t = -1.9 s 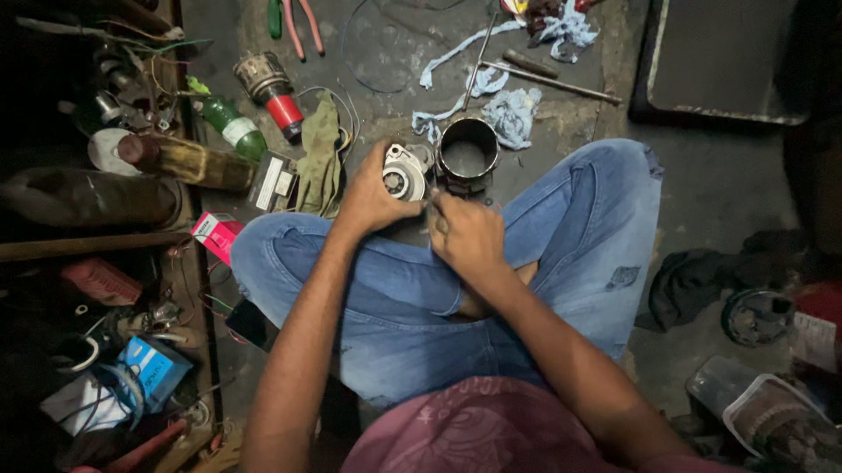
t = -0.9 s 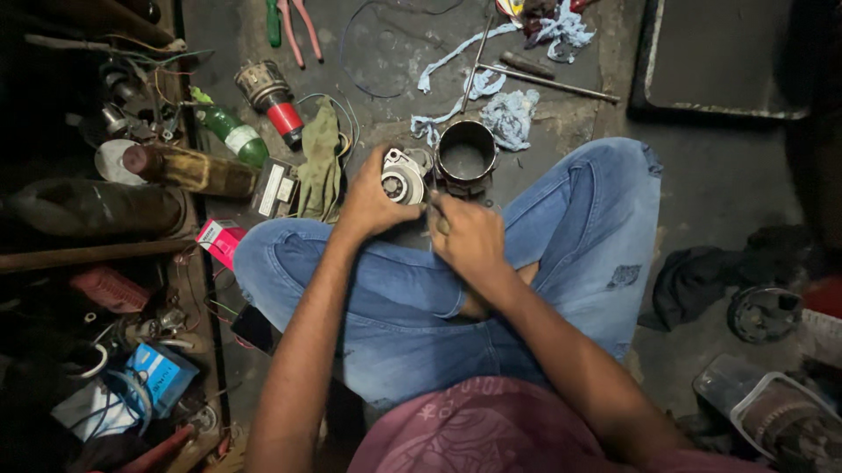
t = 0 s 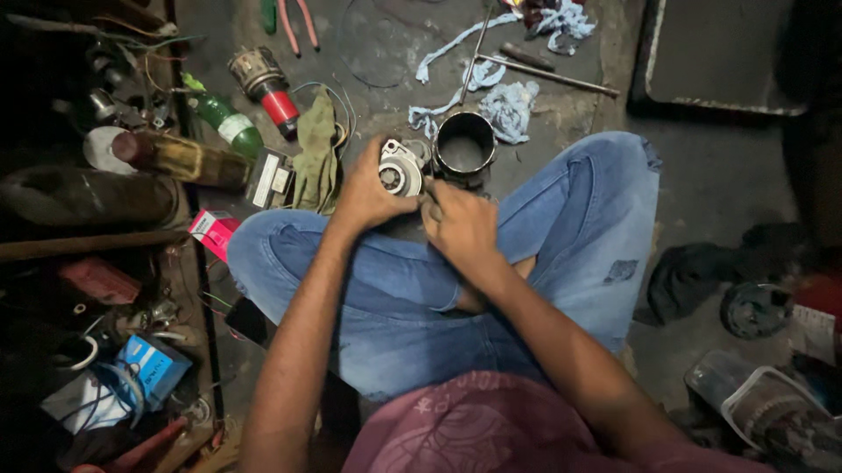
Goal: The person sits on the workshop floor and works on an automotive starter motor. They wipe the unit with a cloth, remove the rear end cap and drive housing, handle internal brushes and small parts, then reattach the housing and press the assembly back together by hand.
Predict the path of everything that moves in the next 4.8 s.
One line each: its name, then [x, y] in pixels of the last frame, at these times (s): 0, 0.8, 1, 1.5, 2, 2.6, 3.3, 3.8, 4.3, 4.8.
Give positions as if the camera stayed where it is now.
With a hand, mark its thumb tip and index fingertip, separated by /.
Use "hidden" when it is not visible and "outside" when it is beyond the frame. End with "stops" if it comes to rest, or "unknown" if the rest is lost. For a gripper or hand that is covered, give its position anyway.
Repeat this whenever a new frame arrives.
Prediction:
black and silver starter motor: [401, 171] [400, 171] [401, 171] [399, 171] [398, 168] [404, 192] [405, 190] [409, 185] stops
small screwdriver with rounded handle: [434, 208] [432, 206] [436, 217] [461, 194] [450, 184] [472, 194] [471, 199] [463, 214] [469, 215] [464, 220]
left hand: [420, 199]/[383, 134] [418, 196]/[387, 136] [417, 200]/[383, 131] [415, 200]/[384, 132] [411, 198]/[388, 131] [389, 222]/[403, 157] [410, 214]/[403, 162] [416, 204]/[403, 156] stops
right hand: [425, 201]/[427, 183] [425, 201]/[427, 184] [428, 206]/[428, 188] [437, 188]/[440, 176] [430, 178]/[431, 164] [451, 190]/[457, 185] [451, 196]/[455, 189] [450, 206]/[452, 197] [457, 210]/[461, 202] [449, 207]/[451, 197]

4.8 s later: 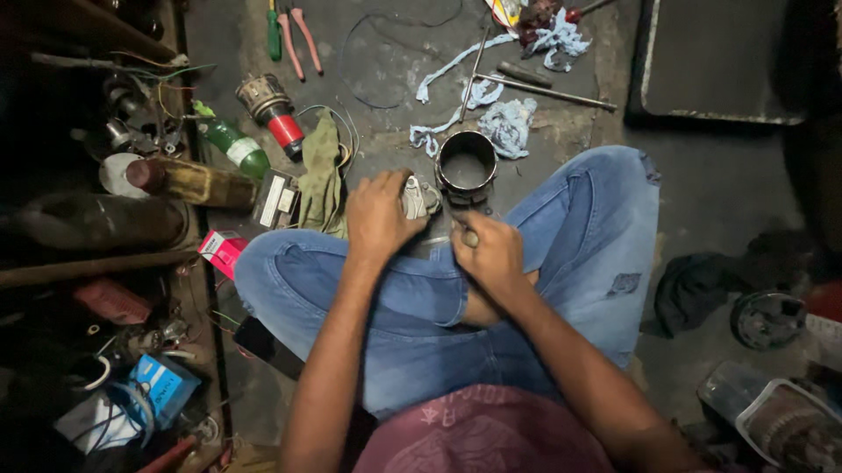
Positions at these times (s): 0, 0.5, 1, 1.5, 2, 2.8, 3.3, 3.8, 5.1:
black and silver starter motor: [414, 200] [414, 199] [414, 200] [413, 200] [413, 200] [414, 200] [415, 200] [399, 189] [489, 168]
small screwdriver with rounded handle: [467, 235] [460, 224] [475, 216] [474, 220] [466, 219] [462, 222] [468, 232] [551, 173] [572, 164]
left hand: [421, 219]/[407, 174] [421, 222]/[405, 172] [423, 219]/[406, 172] [421, 221]/[405, 174] [418, 223]/[405, 175] [418, 225]/[405, 174] [421, 221]/[407, 176] [412, 202]/[376, 167] [468, 181]/[456, 157]
right hand: [452, 223]/[454, 213] [450, 219]/[453, 211] [456, 208]/[459, 200] [452, 211]/[455, 204] [451, 213]/[452, 205] [450, 219]/[450, 207] [457, 223]/[462, 217] [530, 167]/[553, 139] [548, 148]/[561, 154]

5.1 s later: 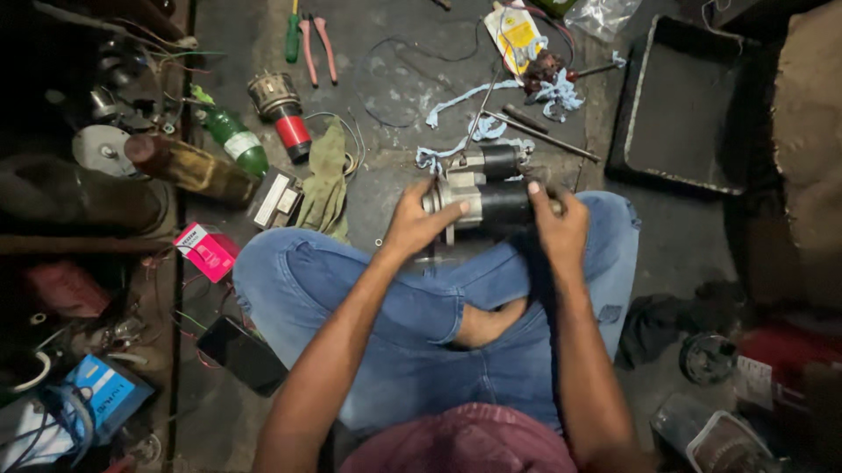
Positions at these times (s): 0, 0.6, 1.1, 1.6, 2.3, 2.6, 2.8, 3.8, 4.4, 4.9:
small screwdriver with rounded handle: [555, 206] [562, 221] [547, 245] [521, 203] [523, 187] [522, 189] [517, 189] [518, 179] [531, 176] [519, 180]
left hand: [462, 209]/[450, 185] [450, 196]/[432, 164] [463, 161]/[469, 140] [476, 163]/[474, 144] [471, 146]/[475, 137] [472, 147]/[474, 137] [473, 144]/[475, 136] [462, 135]/[475, 134] [465, 133]/[469, 133] [458, 125]/[465, 130]
right hand: [536, 189]/[545, 196] [535, 209]/[543, 205] [520, 234]/[528, 214] [510, 190]/[511, 177] [513, 182]/[516, 173] [514, 185]/[520, 180] [510, 185]/[513, 174] [515, 178]/[518, 165] [525, 176]/[527, 163] [506, 170]/[511, 163]

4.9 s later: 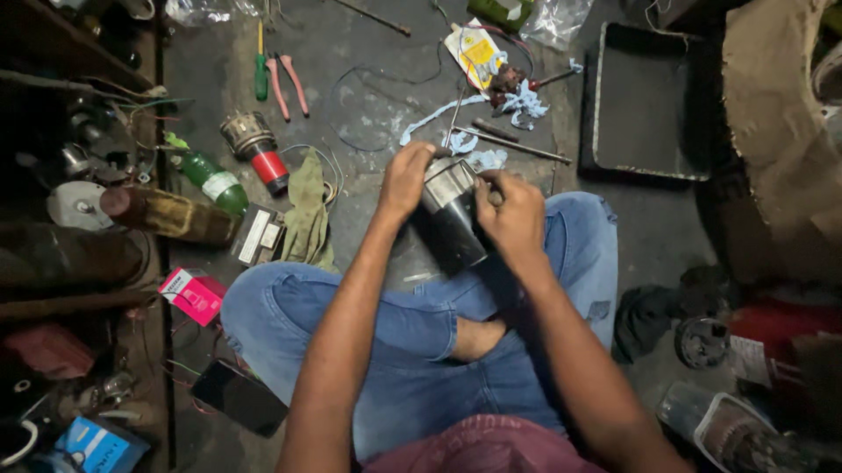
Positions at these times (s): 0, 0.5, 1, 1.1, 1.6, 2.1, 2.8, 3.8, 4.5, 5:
small screwdriver with rounded handle: [492, 193] [488, 188] [503, 170] [484, 183] [501, 166] [478, 181] [509, 181] [492, 199] [493, 226] [491, 199]
left hand: [428, 146]/[436, 149] [429, 146]/[433, 152] [429, 146]/[437, 152] [429, 146]/[437, 150] [429, 145]/[441, 151] [426, 144]/[434, 148] [417, 144]/[437, 154] [457, 144]/[452, 150] [422, 151]/[412, 140] [432, 154]/[425, 149]
right hand: [478, 184]/[482, 178] [477, 177]/[480, 171] [478, 171]/[483, 165] [479, 171]/[483, 163] [477, 169]/[482, 161] [470, 177]/[479, 168] [487, 183]/[491, 177] [478, 194]/[479, 187] [477, 212]/[481, 205] [477, 192]/[482, 186]

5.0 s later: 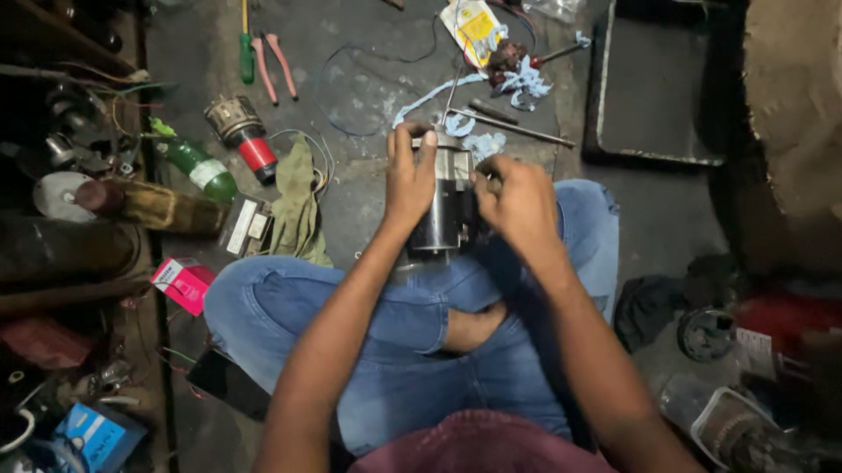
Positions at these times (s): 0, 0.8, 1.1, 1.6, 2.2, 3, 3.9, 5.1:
small screwdriver with rounded handle: [491, 184] [484, 186] [481, 195] [493, 202] [485, 185] [487, 197] [481, 203] [488, 185]

